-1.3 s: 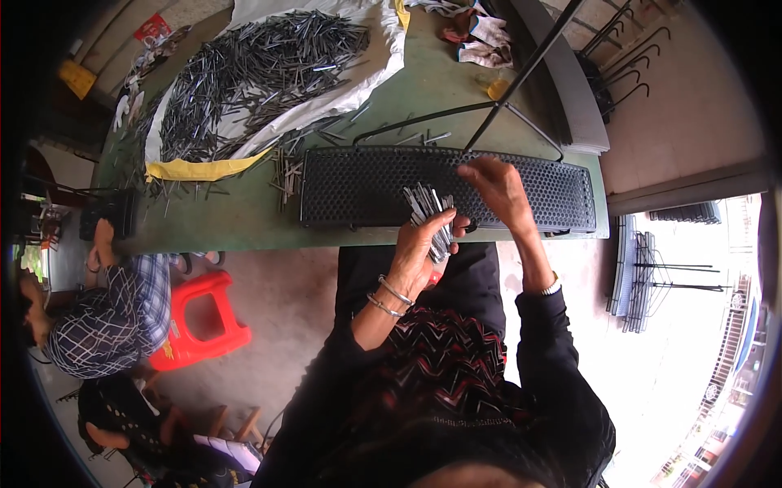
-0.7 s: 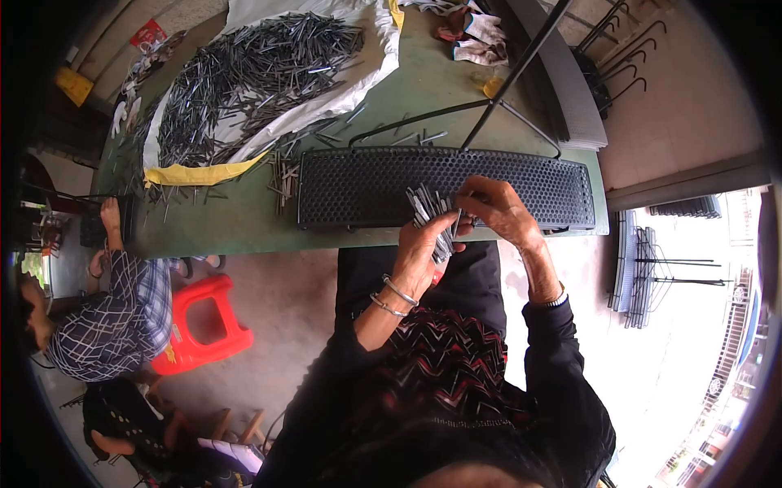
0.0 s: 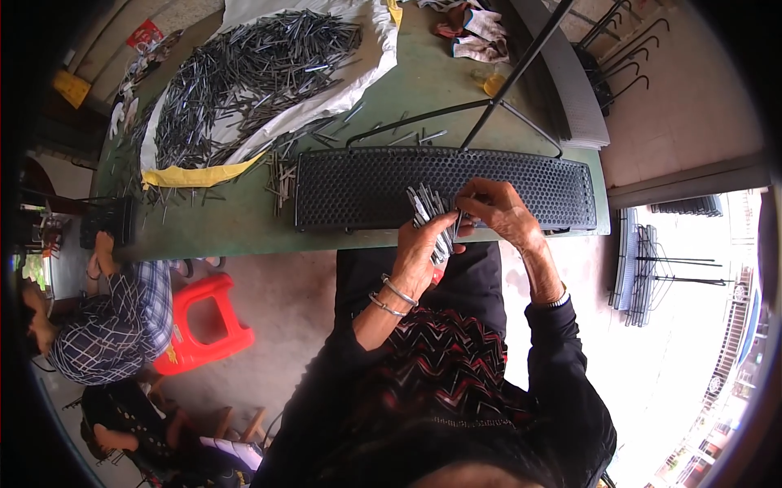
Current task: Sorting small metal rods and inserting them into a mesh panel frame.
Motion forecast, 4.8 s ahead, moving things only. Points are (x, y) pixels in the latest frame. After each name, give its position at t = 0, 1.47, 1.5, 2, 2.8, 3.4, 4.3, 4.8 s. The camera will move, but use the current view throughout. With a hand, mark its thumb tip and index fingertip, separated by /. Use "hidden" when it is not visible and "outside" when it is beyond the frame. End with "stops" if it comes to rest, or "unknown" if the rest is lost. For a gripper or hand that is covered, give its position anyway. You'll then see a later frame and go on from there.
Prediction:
bundle of small metal rods: (435, 220) (437, 218) (437, 219) (438, 220) (440, 220) (442, 222) stops
left hand: (454, 214)/(458, 211) (455, 211)/(457, 210) (455, 211)/(457, 210) (457, 213)/(457, 212) (462, 218)/(464, 217) (461, 218)/(466, 220) (465, 222)/(467, 230) (458, 218)/(462, 226)
right hand: (463, 203)/(460, 203) (470, 153)/(468, 145) (471, 151)/(470, 144) (474, 156)/(479, 150) (473, 202)/(470, 201) (511, 152)/(510, 150) (495, 147)/(495, 143) (490, 150)/(492, 144)

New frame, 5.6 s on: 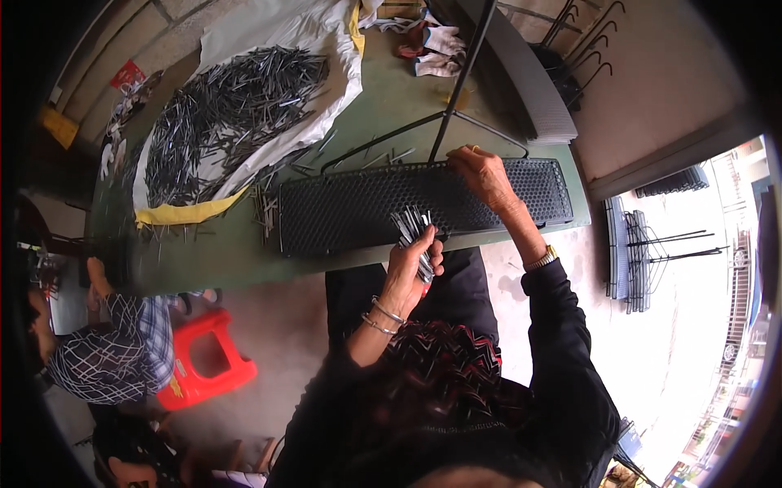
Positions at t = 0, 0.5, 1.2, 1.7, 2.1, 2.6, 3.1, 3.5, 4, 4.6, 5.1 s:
bundle of small metal rods: (417, 240) (421, 239) (432, 239) (436, 242) (438, 239) (444, 240) (445, 238) (450, 241) (446, 239) stops
left hand: (431, 229)/(437, 234) (441, 230)/(444, 236) (451, 226)/(451, 238) (456, 230)/(458, 244) (459, 229)/(459, 242) (469, 232)/(470, 236) (465, 230)/(467, 233) (464, 230)/(472, 227) stops
right hand: (455, 163)/(451, 155) (446, 209)/(445, 201) (484, 158)/(483, 156) (474, 159)/(472, 155) (470, 168)/(470, 158) (467, 219)/(465, 219) (503, 159)/(501, 156) (487, 159)/(488, 154) (482, 161)/(480, 156) (481, 170)/(487, 166) (476, 214)/(474, 219)

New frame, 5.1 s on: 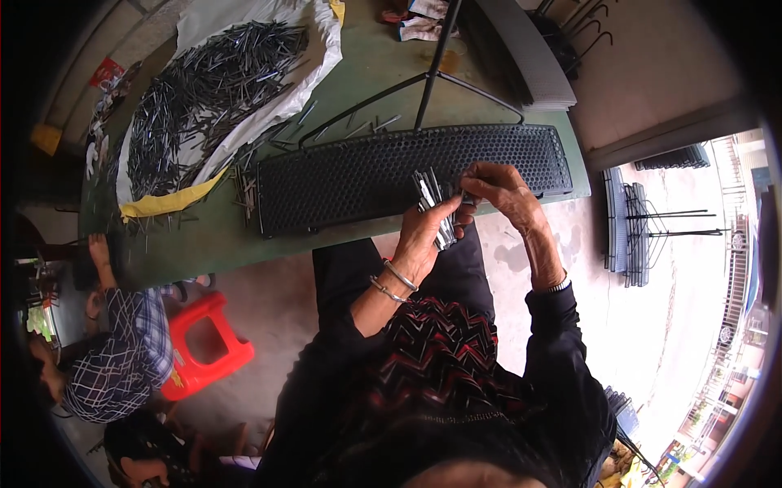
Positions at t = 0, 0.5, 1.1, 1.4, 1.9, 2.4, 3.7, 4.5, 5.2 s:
right hand: (467, 184)/(465, 190) (503, 131)/(499, 130) (495, 121)/(492, 117) (485, 129)/(483, 119) (469, 186)/(468, 191) (486, 176)/(482, 177) (503, 122)/(501, 118) (497, 127)/(496, 121) (493, 123)/(493, 117)

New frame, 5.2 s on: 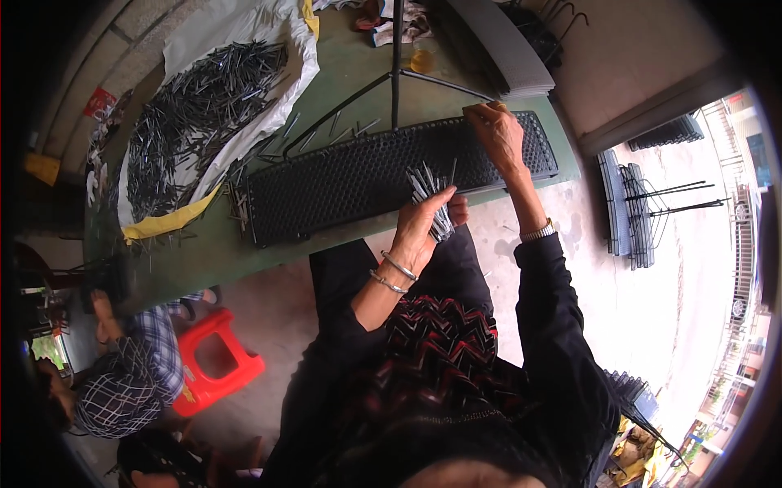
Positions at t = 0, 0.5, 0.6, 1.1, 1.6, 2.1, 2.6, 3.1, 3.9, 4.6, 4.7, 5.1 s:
bundle of small metal rods: (433, 201) (434, 200) (436, 196) (449, 180) (453, 183) (455, 184) (463, 183) (463, 189) (463, 181) (459, 139) (459, 140) (468, 132)
left hand: (449, 189)/(455, 192) (456, 189)/(459, 191) (457, 183)/(461, 186) (470, 167)/(474, 178) (471, 170)/(477, 179) (477, 171)/(484, 180) (482, 173)/(488, 183) (487, 178)/(485, 188) (486, 169)/(486, 179) (482, 136)/(476, 152) stops
right hand: (469, 115)/(470, 109) (481, 152)/(479, 153) (502, 132)/(500, 133) (491, 113)/(490, 111) (477, 120)/(480, 116) (502, 119)/(505, 120) (490, 112)/(493, 112) (481, 145)/(482, 146) (519, 106)/(516, 110) (525, 108)/(517, 114) (524, 107)/(518, 112) (505, 110)/(505, 108)

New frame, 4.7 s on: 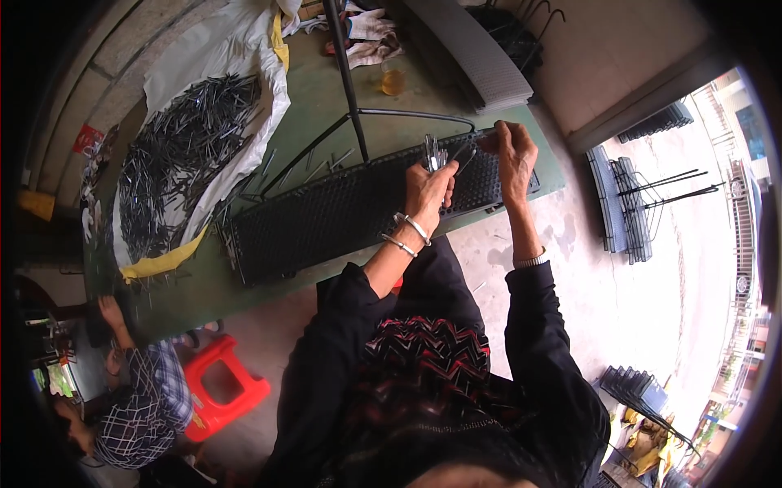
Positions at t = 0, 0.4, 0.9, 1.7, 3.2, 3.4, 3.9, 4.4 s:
bundle of small metal rods: (434, 166) (444, 155) (437, 156) (431, 201) (432, 223) (432, 223) (435, 223) (442, 220)
left hand: (457, 163)/(452, 171) (462, 161)/(456, 173) (456, 161)/(453, 172) (450, 189)/(452, 190) (452, 214)/(457, 216) (451, 215)/(455, 217) (455, 214)/(459, 218) (461, 212)/(465, 215)
right hand: (500, 123)/(495, 128) (481, 128)/(482, 125) (469, 135)/(470, 131) (477, 159)/(480, 153) (479, 144)/(483, 146) (474, 166)/(479, 162) (491, 148)/(492, 151) (490, 136)/(494, 134)

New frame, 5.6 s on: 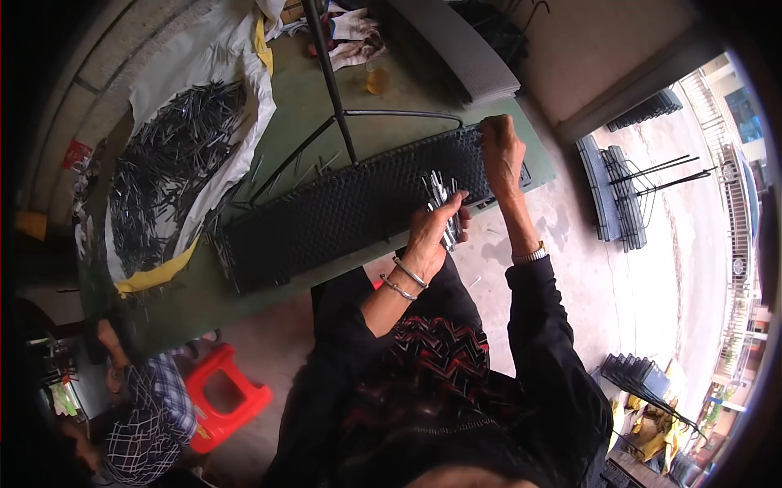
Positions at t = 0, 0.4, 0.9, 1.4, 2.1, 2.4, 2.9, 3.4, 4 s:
bundle of small metal rods: (444, 207) (440, 206) (442, 205) (446, 209) (438, 211) (436, 211) (446, 214) (437, 218) (428, 218)
black mesh panel frame: (371, 203) (371, 203) (371, 203) (371, 203) (371, 203) (372, 201) (357, 209) (339, 215) (339, 215)
left hand: (459, 194)/(464, 195) (460, 195)/(462, 198) (466, 193)/(466, 196) (465, 194)/(469, 198) (456, 199)/(461, 204) (455, 200)/(461, 205) (460, 202)/(472, 204) (453, 204)/(460, 213) (448, 202)/(459, 215)
right hand: (487, 127)/(490, 125) (466, 133)/(469, 133) (473, 175)/(475, 179) (487, 121)/(490, 122) (471, 129)/(476, 126) (511, 121)/(518, 125) (488, 136)/(497, 147) (458, 193)/(455, 195) (437, 178)/(437, 185)

